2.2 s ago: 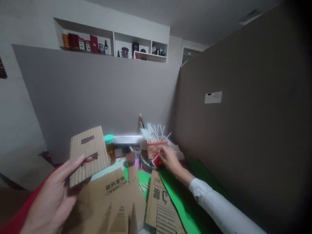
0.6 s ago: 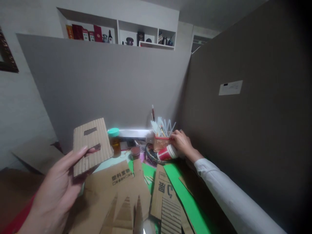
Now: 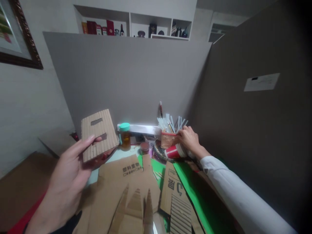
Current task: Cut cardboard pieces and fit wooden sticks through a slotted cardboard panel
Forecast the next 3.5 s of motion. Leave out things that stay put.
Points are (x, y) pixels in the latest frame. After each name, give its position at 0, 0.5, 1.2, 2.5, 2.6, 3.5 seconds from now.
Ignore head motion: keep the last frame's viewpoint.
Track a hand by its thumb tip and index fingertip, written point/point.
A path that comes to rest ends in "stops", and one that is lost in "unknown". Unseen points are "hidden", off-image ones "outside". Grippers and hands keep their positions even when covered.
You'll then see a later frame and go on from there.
slotted cardboard panel: (99, 133) (80, 131) (79, 133) (82, 132) stops
clear plastic case lid: (139, 129) (139, 129) (138, 127) (137, 123) (137, 122) (137, 120)
left hand: (99, 141)/(99, 135) (82, 138)/(83, 132) (81, 139)/(81, 134) (82, 138)/(82, 135) (81, 138)/(81, 136) (81, 137)/(83, 132)
right hand: (178, 137)/(179, 134) (152, 135)/(152, 131) (139, 133)/(138, 129) (134, 124)/(136, 120) stops

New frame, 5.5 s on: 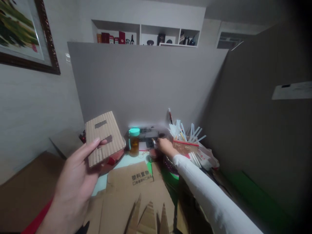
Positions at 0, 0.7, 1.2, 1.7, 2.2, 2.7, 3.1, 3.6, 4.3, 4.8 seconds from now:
slotted cardboard panel: (104, 137) (107, 137) (112, 139) (118, 140) (124, 142) (126, 143) (126, 142) (124, 147) (195, 215) (160, 227)
thin wooden sticks: hidden hidden hidden hidden hidden hidden hidden (155, 133) (205, 215) outside
right hand: (156, 146)/(158, 143) (156, 146)/(157, 143) (156, 145)/(158, 143) (156, 145)/(157, 142) (157, 141)/(158, 138) (157, 139)/(158, 137) (157, 138)/(158, 135) (156, 126)/(156, 126) (212, 199)/(219, 188) outside

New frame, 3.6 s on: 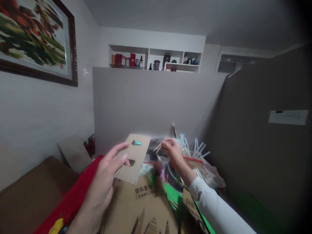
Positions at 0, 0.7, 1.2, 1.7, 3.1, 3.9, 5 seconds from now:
slotted cardboard panel: (133, 157) (198, 228) outside outside outside outside outside
thin wooden sticks: (160, 146) (206, 227) outside outside outside outside outside
left hand: (129, 153)/(127, 145) outside outside outside outside outside outside
right hand: (161, 139)/(161, 138) (212, 211)/(219, 203) outside outside outside outside outside

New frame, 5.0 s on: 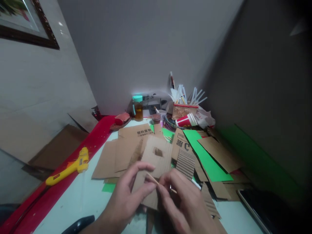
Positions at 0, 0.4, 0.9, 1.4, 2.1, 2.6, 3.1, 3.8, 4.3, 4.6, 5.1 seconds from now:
slotted cardboard panel: (154, 168) (155, 166) (155, 202) (155, 188) (160, 177) (167, 167) (169, 164) (175, 150) (176, 148) (176, 148) (173, 148)
thin wooden sticks: (154, 180) (149, 181) (163, 190) (164, 188) (163, 190) (171, 180) (173, 179) (175, 160) (174, 160) (174, 161) (176, 162)
left hand: (156, 178)/(153, 171) (152, 176)/(152, 186) (159, 192)/(153, 207) (157, 187)/(152, 201) (156, 184)/(159, 193) (164, 174)/(165, 184) (166, 171)/(169, 181) (165, 147)/(165, 134) (166, 147)/(169, 138) (166, 147)/(170, 139) (170, 153)/(169, 144)
right hand: (162, 184)/(161, 193) (165, 177)/(166, 191) (165, 190)/(158, 197) (165, 187)/(160, 195) (167, 192)/(170, 201) (174, 184)/(182, 193) (178, 184)/(182, 190) (184, 169)/(179, 176) (185, 170)/(180, 173) (187, 169)/(179, 173) (189, 164)/(189, 166)

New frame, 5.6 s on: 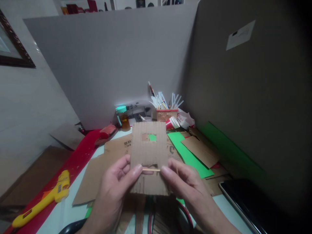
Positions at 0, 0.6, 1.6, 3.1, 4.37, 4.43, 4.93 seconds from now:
slotted cardboard panel: (149, 157) (150, 160) (141, 160) (146, 160) (152, 170) stops
thin wooden sticks: (151, 170) (150, 171) (146, 174) (151, 170) (155, 192) (155, 192) (152, 198)
left hand: (143, 163)/(146, 153) (149, 163)/(149, 155) (153, 168)/(150, 165) (149, 171)/(148, 157) (147, 182)/(150, 187) (147, 181)/(149, 190) (142, 183)/(149, 178)
right hand: (161, 166)/(173, 185) (160, 167)/(167, 183) (166, 168)/(165, 173) (162, 178)/(163, 186) (159, 186)/(157, 188) (159, 187)/(157, 189) (156, 192)/(156, 192)

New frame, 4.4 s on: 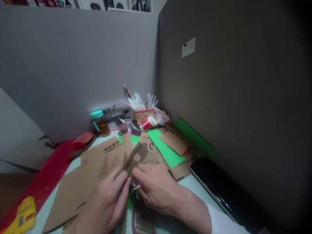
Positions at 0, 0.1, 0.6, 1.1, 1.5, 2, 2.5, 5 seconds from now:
slotted cardboard panel: (131, 169) (130, 167) (130, 170) (132, 162) (127, 159) (127, 162) (125, 164) (102, 159)
thin wooden sticks: (135, 189) (135, 189) (133, 195) (134, 173) (131, 172) (128, 175) (131, 172) hidden
left hand: (126, 181)/(130, 185) (126, 181)/(129, 188) (123, 185)/(129, 178) (127, 173)/(129, 184) (122, 171)/(128, 181) (121, 171)/(125, 182) (128, 171)/(127, 182) (99, 153)/(104, 166)
right hand: (138, 183)/(137, 185) (138, 183)/(137, 185) (136, 189)/(136, 188) (138, 181)/(141, 184) (152, 181)/(144, 183) (134, 171)/(136, 187) (134, 167)/(137, 182) unknown

